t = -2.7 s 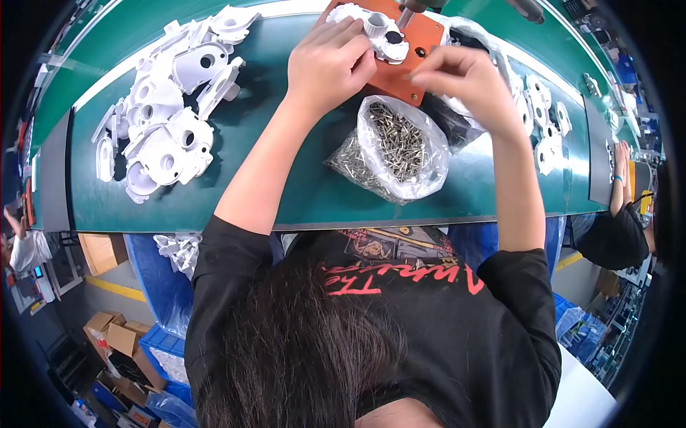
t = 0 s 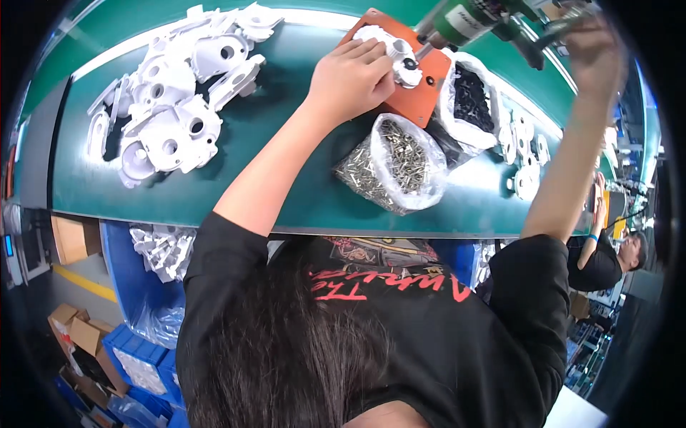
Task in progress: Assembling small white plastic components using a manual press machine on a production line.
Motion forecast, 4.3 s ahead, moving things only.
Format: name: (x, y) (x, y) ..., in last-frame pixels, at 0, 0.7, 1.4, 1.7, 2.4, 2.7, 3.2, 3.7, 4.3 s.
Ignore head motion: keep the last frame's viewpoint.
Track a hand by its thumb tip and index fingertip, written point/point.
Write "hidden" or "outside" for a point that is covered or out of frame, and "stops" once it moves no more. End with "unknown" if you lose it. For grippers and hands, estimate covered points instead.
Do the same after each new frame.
white plastic assembly with black insert: (392, 53) (437, 65) (418, 36) outside outside stops
white plastic housing with tube: (257, 20) (257, 20) (257, 20) (257, 20) (305, 12) (338, 52) (410, 208) (396, 205) (462, 144)
white plastic cover plate: (508, 141) (513, 155) (521, 170) (522, 170) (520, 174) (508, 175) (421, 195) (410, 190) (458, 166)
left hand: (384, 67)/(378, 67) (388, 57)/(392, 30) (367, 12)/outside outside (302, 3)/outside (346, 10)/(348, 10) (452, 139)/(464, 162) (449, 122)/(445, 159) (470, 187)/(467, 148)
right hand: (588, 22)/(566, 10) (505, 165)/(517, 156) (511, 167)/(539, 170) (512, 167)/(539, 169) (508, 169)/(534, 165) (495, 176)/(524, 159) (434, 228)/(470, 188) (424, 225)/(471, 179) (480, 198)/(495, 136)

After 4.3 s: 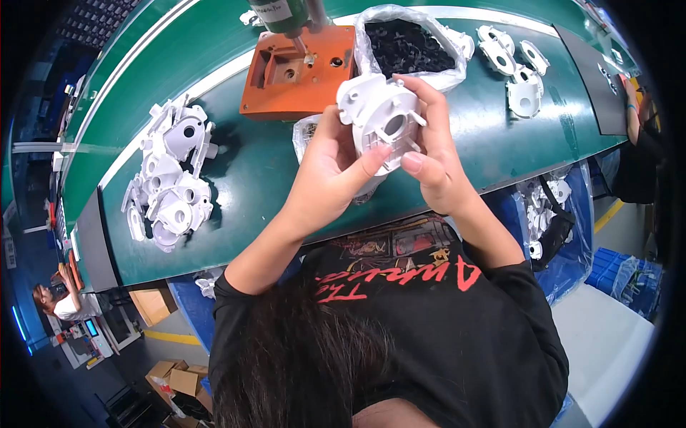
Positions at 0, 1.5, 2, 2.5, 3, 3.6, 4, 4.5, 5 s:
white plastic housing with tube: (364, 107) (292, 63) stops
white plastic cover plate: (391, 126) (307, 76) (312, 76) hidden hidden (314, 77) stops
small black plastic insert: hidden hidden (372, 40) (308, 56) (304, 63) stops
small metal pin: hidden hidden hidden hidden hidden hidden (335, 131) (323, 55) (322, 52)
left hand: (386, 145)/(367, 108) (288, 79)/(286, 73) (291, 78)/(294, 66) (294, 77)/(291, 70) (292, 78)/(296, 62) (295, 77)/(289, 74) (292, 76)/(294, 64) stops
right hand: (401, 149)/(398, 73) (401, 70)/(407, 66) (384, 39)/(381, 32) (320, 59)/(318, 49) (324, 72)/(312, 60) (346, 144)/(342, 135) (346, 132)/(343, 125) (324, 49)/(328, 49) (324, 45)/(325, 48)

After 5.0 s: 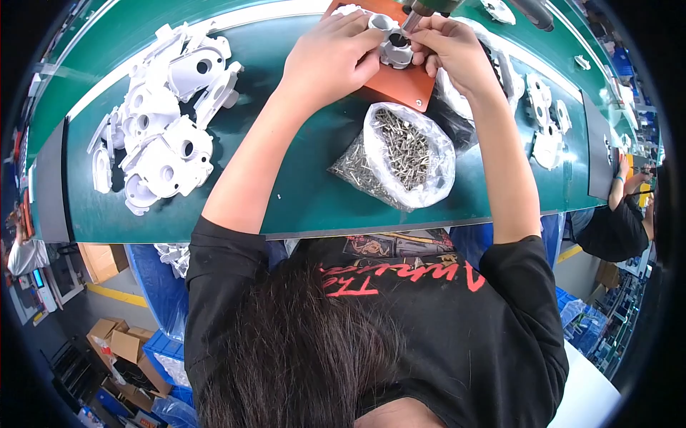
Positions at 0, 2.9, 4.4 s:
white plastic housing with tube: (383, 32) (359, 39) outside
left hand: (372, 47)/(379, 34) (375, 46)/(369, 29) (238, 6)/outside

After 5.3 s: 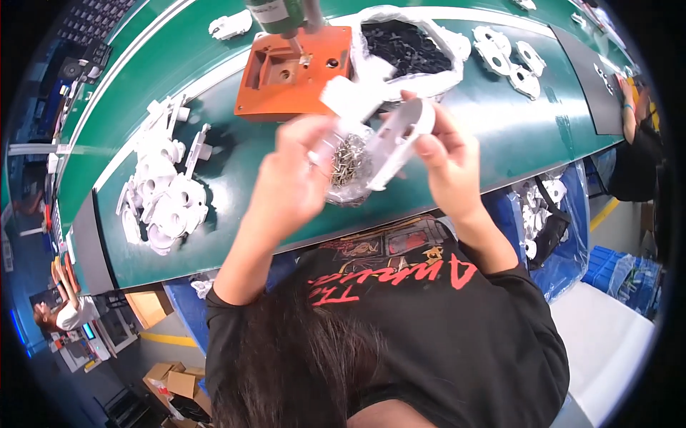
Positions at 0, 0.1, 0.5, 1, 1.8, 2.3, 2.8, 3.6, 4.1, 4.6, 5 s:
white plastic housing with tube: (352, 102) (373, 130) (369, 130) (284, 65) (293, 60) stops
white plastic cover plate: (400, 141) (395, 137) (397, 128) (299, 71) (304, 72) (307, 77) stops
small black plastic insert: hidden hidden hidden hidden hidden (351, 46) (318, 56) (307, 61) stops
left hand: (328, 155)/(315, 117) (358, 185)/(367, 143) (369, 177)/(362, 142) (271, 91)/(259, 82) (280, 81)/(277, 71) (292, 79)/(287, 72) stops
right hand: (416, 133)/(399, 96) (400, 139)/(393, 90) (382, 154)/(381, 111) (394, 57)/(397, 52) (392, 53)/(394, 50) (359, 43)/(364, 37) (322, 49)/(328, 45) (334, 141)/(331, 133) (345, 148)/(341, 139) (341, 144)/(341, 139) (344, 143)/(342, 137)

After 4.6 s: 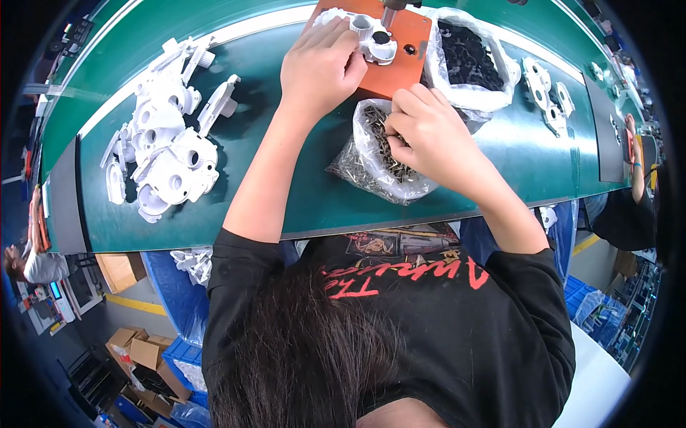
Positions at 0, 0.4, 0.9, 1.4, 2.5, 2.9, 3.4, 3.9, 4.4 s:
small metal pin: hidden hidden hidden hidden (396, 123) (413, 113) (416, 58) (400, 32) (390, 35)
right hand: (396, 135)/(401, 130) (399, 135)/(401, 129) (401, 132)/(401, 125) (400, 131)/(400, 124) (406, 126)/(404, 118) (421, 109)/(417, 105) (429, 60)/(424, 55) (414, 28)/(409, 17) (400, 34)/(394, 22)

